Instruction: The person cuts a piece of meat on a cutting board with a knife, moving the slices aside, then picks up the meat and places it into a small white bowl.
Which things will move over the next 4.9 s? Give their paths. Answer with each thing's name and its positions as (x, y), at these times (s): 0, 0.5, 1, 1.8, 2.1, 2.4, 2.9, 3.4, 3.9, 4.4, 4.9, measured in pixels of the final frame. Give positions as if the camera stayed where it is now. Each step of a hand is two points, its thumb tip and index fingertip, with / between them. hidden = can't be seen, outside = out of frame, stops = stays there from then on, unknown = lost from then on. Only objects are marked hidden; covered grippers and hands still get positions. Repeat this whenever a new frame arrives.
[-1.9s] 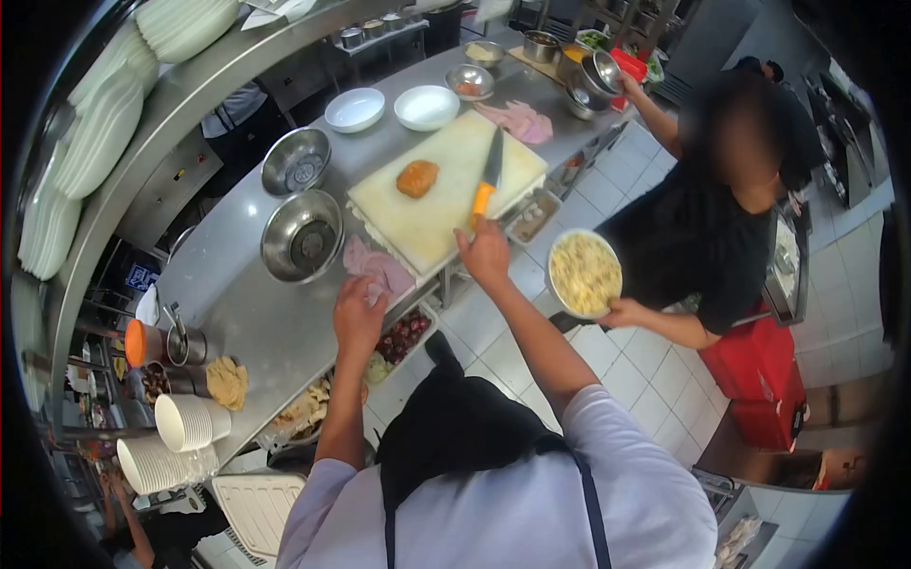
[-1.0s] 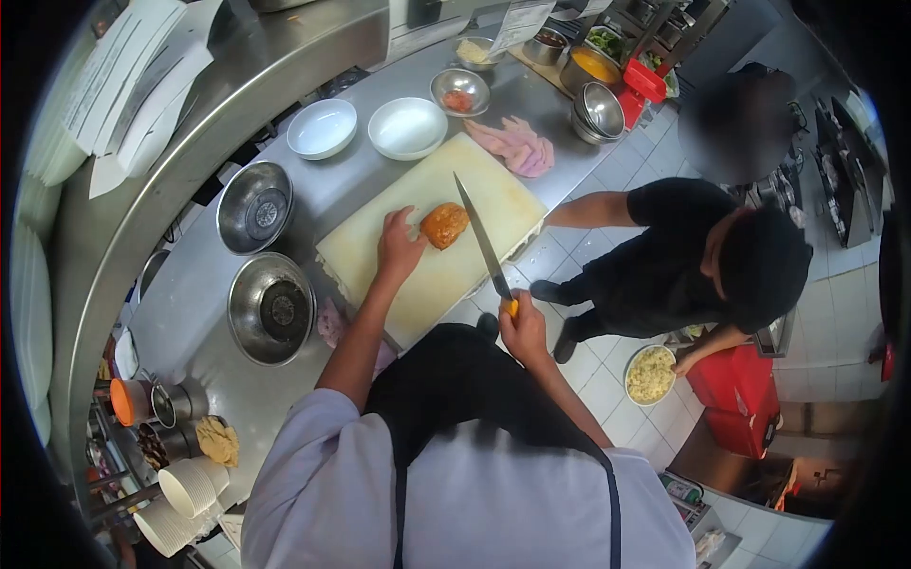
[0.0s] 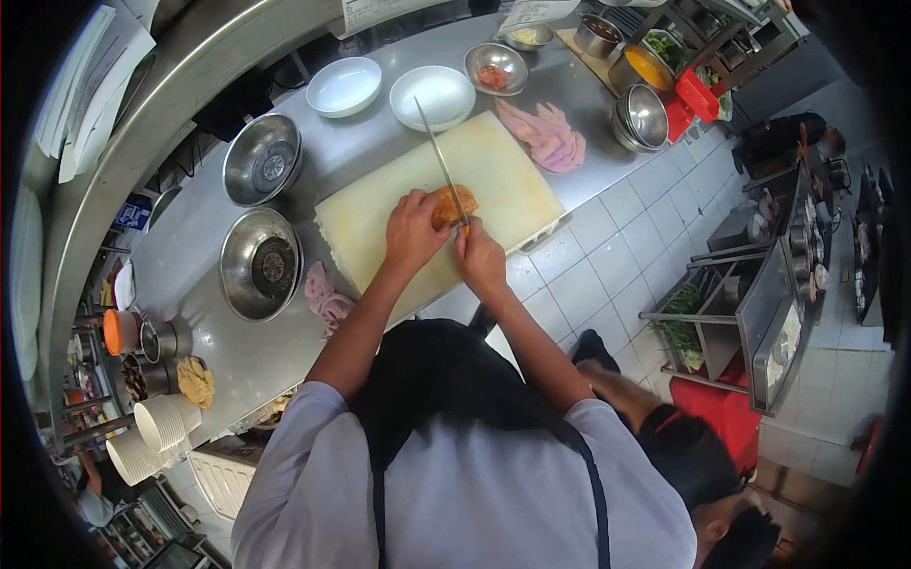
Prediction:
chef's knife with orange handle: (446, 174) (465, 229) (461, 219) (452, 214) (460, 230) (471, 259) (478, 275) (467, 231) (442, 186) (461, 255) (438, 187)
right hand: (459, 231)/(470, 226) (476, 277)/(487, 278) (467, 244)/(481, 241) (458, 234)/(471, 234) (466, 257)/(479, 254) (482, 297)/(494, 296) (493, 324)/(505, 323) (476, 285)/(485, 283) (448, 239)/(457, 236) (471, 303)/(480, 301) (442, 236)/(454, 231)

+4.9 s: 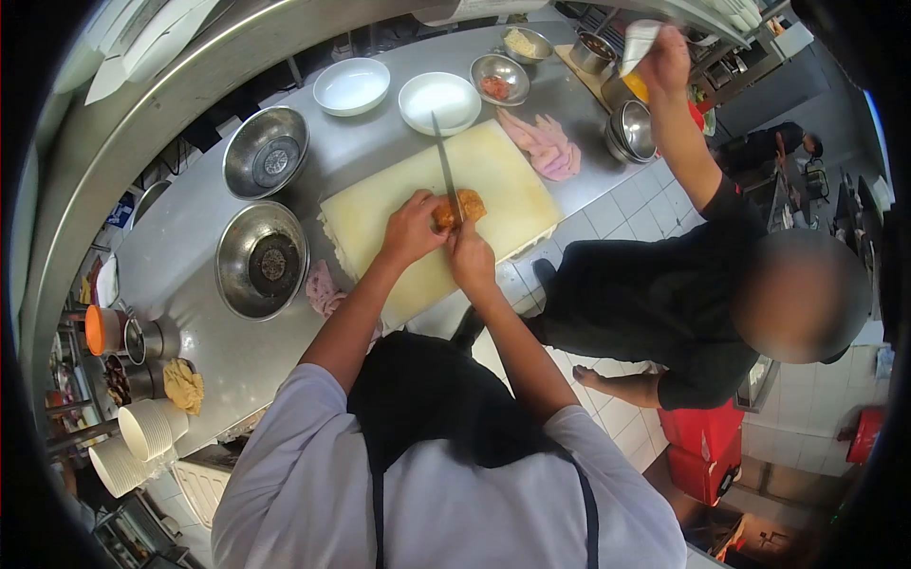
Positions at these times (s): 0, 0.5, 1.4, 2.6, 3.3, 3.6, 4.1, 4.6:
chef's knife with orange handle: (450, 188) (464, 246) (459, 244) (473, 281) (483, 175) (478, 175) (492, 249) (476, 192)
left hand: (447, 230)/(440, 204) (445, 230)/(441, 201) (442, 236)/(439, 205) (444, 236)/(438, 203) (472, 219)/(465, 192) stops
right hand: (453, 236)/(463, 232) (473, 280)/(480, 277) (468, 278)/(473, 276) (495, 334)/(499, 331) (487, 216)/(495, 220) (481, 218)/(489, 221) (504, 294)/(511, 292) (480, 235)/(490, 236)

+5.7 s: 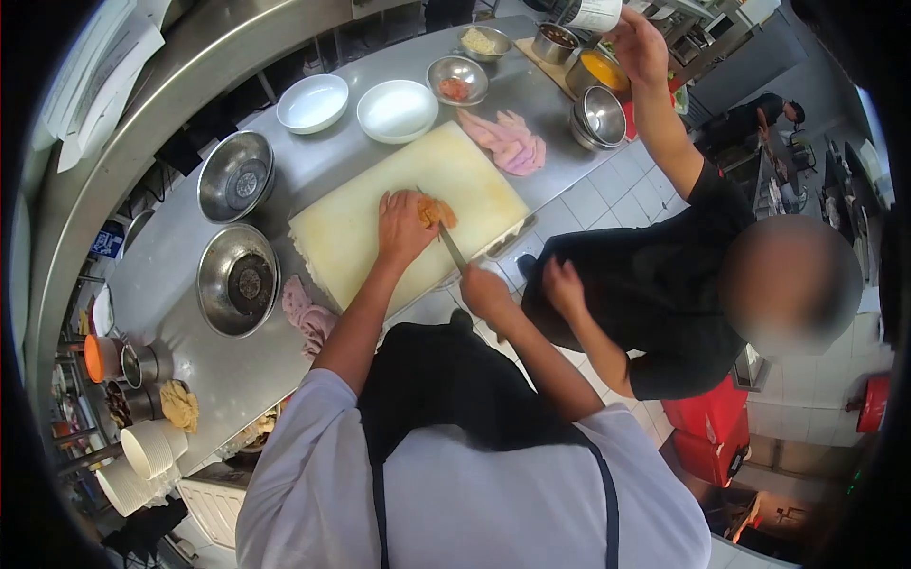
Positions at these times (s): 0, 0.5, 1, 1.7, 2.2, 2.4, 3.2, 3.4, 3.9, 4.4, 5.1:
chef's knife with orange handle: (453, 249) (467, 227) (509, 258) (472, 255) (498, 244) (486, 241) (451, 255) (436, 261) (416, 278) (395, 252) (405, 278)
browned block of meat: (430, 212) (423, 211) (406, 213) (435, 211) (423, 215) stops
left hand: (433, 220)/(422, 197) (434, 231)/(422, 188) (465, 220)/(467, 210) (438, 226)/(435, 182) (416, 238)/(404, 199) (415, 238)/(405, 205) (384, 248)/(392, 218) (385, 254)/(378, 226) (387, 254)/(376, 235) (384, 257)/(373, 234) (377, 254)/(370, 237)
right hand: (467, 280)/(472, 277) (479, 255)/(485, 256) (511, 293)/(514, 298) (487, 283)/(492, 283) (511, 265)/(514, 270) (510, 269)/(516, 269) (478, 296)/(485, 295) (462, 301)/(471, 299) (442, 320)/(450, 317) (414, 281)/(418, 279) (434, 323)/(441, 321)

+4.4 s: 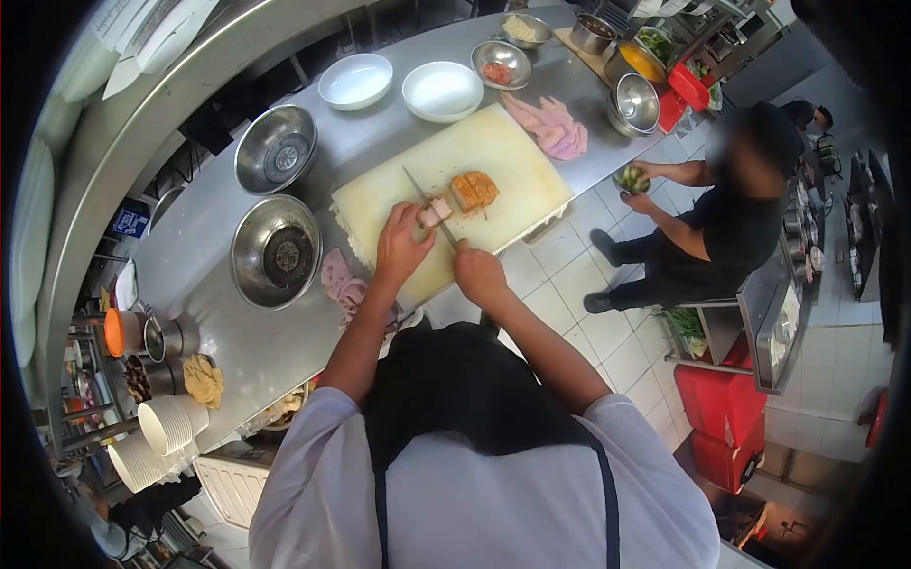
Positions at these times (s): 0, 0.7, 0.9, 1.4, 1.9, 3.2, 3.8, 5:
chef's knife with orange handle: (443, 228) (453, 252) (449, 248) (444, 242) (467, 227) (468, 240) (472, 241) (489, 240)
left hand: (432, 232)/(422, 208) (425, 228)/(418, 211) (425, 226)/(419, 211) (424, 228)/(417, 214) (434, 229)/(423, 200) (439, 218)/(433, 195) (441, 215)/(434, 185) (441, 227)/(427, 192)
right hand: (460, 257)/(465, 255) (481, 299)/(488, 297) (476, 297)/(481, 294) (466, 281)/(470, 277) (489, 275)/(495, 273) (489, 282)/(495, 277) (502, 289)/(504, 283) (511, 281)/(514, 275)

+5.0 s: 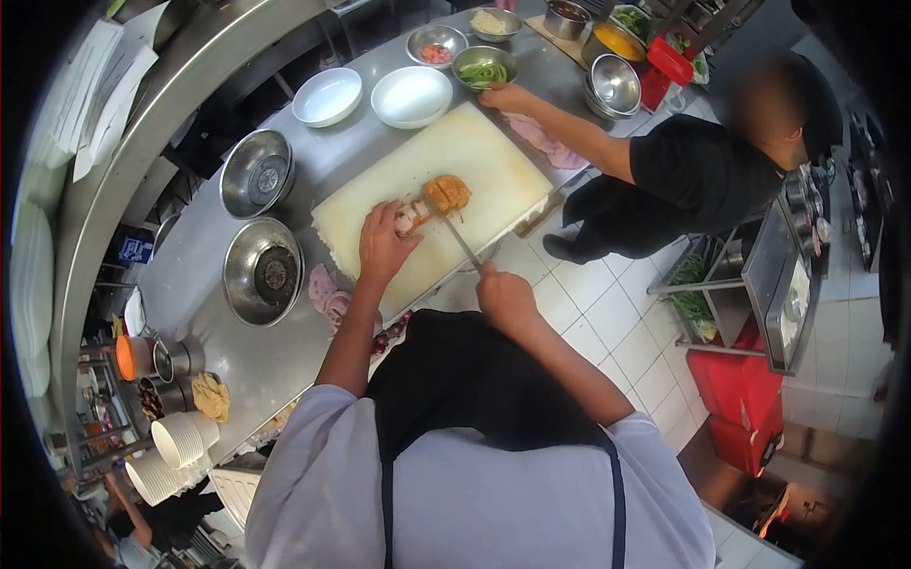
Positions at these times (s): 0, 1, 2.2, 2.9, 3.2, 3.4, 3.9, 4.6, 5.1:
chef's knife with orange handle: (461, 243) (475, 228) (550, 229) (553, 230) (538, 231) (516, 226) (468, 230) (459, 218) (463, 253)
pale slice of meat: (411, 216) hidden hidden hidden (395, 196) (395, 196) (391, 198) (383, 193) (383, 193)
left hand: (415, 234)/(397, 201) (422, 219)/(413, 187) (416, 213)/(435, 196) (429, 233)/(421, 209) (441, 235)/(423, 206) (429, 236)/(411, 211) (403, 211)/(379, 185) (419, 234)/(402, 209) (428, 236)/(413, 217)
right hand: (486, 283)/(490, 277) (503, 282)/(511, 279) (577, 275)/(583, 274) (579, 273)/(583, 271) (566, 270)/(572, 269) (551, 264)/(557, 264) (498, 261)/(508, 262) (493, 262)/(500, 258) (501, 295)/(508, 289)

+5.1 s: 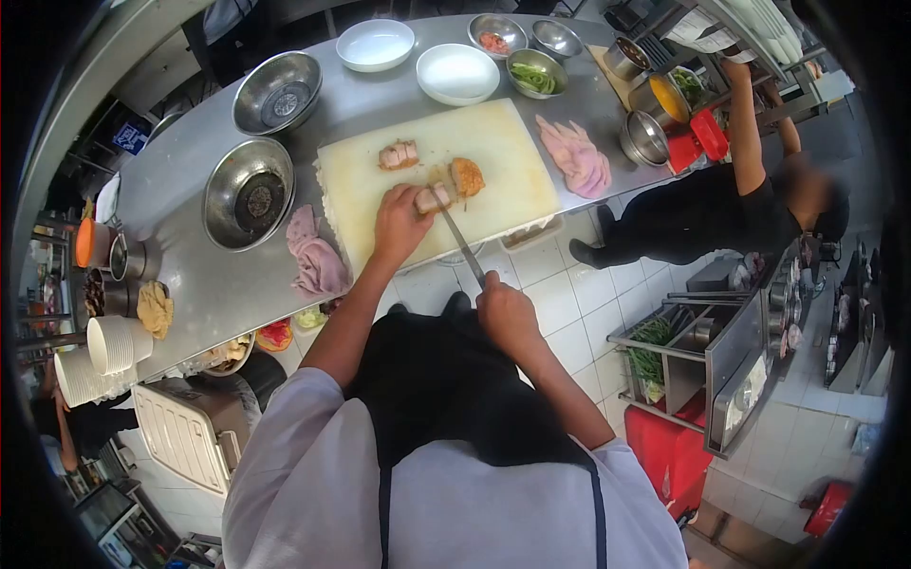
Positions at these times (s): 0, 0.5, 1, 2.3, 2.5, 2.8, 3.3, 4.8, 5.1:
chef's knife with orange handle: (460, 240) (457, 240) (451, 234) (444, 240) (442, 232) (471, 231) (466, 237) (467, 229) (462, 220)
pale slice of meat: (433, 198) (433, 199) (433, 198) (434, 196) (435, 197) (436, 197) (435, 198) (432, 195) (421, 179)
left hand: (429, 213)/(421, 189) (427, 215)/(420, 191) (426, 217)/(420, 194) (419, 219)/(414, 199) (420, 214)/(415, 191) (433, 215)/(426, 184) (438, 209)/(433, 183) (432, 211)/(422, 182) (422, 196)/(413, 166)
right hand: (484, 295)/(493, 291) (482, 293)/(487, 290) (472, 279)/(475, 275) (462, 286)/(468, 279) (461, 277)/(467, 271) (488, 285)/(495, 280) (486, 289)/(492, 283) (492, 286)/(500, 279) (486, 273)/(493, 266)

